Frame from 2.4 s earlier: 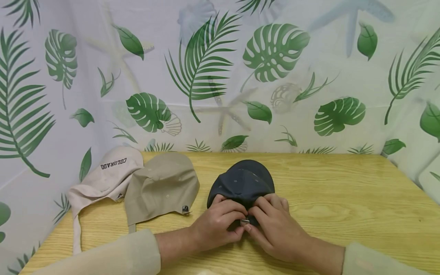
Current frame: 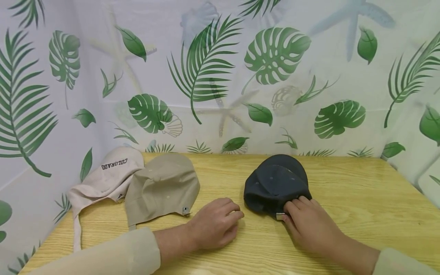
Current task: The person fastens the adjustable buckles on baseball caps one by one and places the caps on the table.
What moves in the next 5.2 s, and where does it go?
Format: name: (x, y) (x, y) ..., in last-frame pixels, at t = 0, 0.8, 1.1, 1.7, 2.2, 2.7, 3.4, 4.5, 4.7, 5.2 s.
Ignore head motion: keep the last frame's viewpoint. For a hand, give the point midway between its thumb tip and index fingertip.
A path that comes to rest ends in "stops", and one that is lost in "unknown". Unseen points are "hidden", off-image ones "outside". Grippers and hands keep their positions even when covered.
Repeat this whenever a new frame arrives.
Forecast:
dark navy baseball cap: (277, 184) (314, 182) (329, 181) (343, 179) (359, 179) (370, 179) (371, 186) stops
khaki baseball cap: (162, 187) (162, 187) (162, 187) (162, 187) (162, 187) (162, 187) (166, 188) (210, 191) (219, 191) (241, 195)
left hand: (246, 213) (244, 213) (245, 214) (243, 210) (227, 203) (195, 192) (166, 175) (213, 180) (220, 180) (241, 185)
right hand: (285, 212) (314, 207) (328, 206) (343, 201) (361, 201) (360, 201) (305, 202) (265, 213) (257, 216) (256, 223)

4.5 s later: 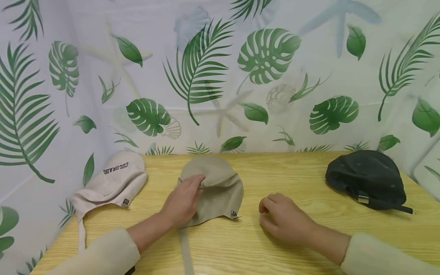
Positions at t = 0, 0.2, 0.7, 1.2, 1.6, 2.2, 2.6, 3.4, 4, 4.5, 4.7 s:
khaki baseball cap: (210, 189) (218, 190) (240, 192) (242, 193) (242, 194) (245, 198) (244, 196) (238, 194) (239, 192) (237, 193) (236, 194)
left hand: (212, 179) (219, 179) (240, 183) (235, 187) (226, 197) (243, 258) (237, 252) (235, 223) stops
right hand: (264, 209) (256, 213) (255, 219) (255, 220) (259, 219) (272, 221) (271, 222) (261, 214) (263, 215) (257, 217) (256, 218)

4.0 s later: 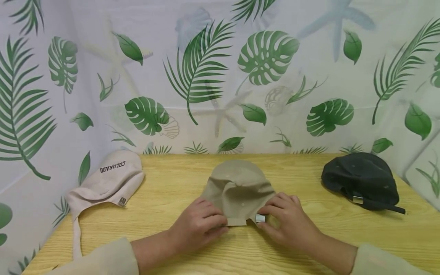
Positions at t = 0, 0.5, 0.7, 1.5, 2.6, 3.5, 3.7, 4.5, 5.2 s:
left hand: (234, 219) (234, 218) (233, 218) (236, 221) (240, 217) (244, 220) (246, 219) (246, 221) (241, 218)
right hand: (261, 214) (255, 216) (254, 217) (254, 216) (254, 214) (252, 217) stops

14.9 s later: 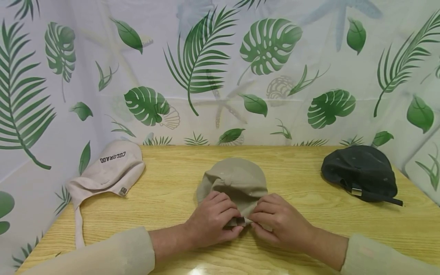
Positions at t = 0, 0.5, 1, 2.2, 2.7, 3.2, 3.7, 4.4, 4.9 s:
right hand: (253, 215) (258, 213) (262, 215) (270, 216) (254, 214) (252, 216) (253, 218) (256, 217) (259, 216)

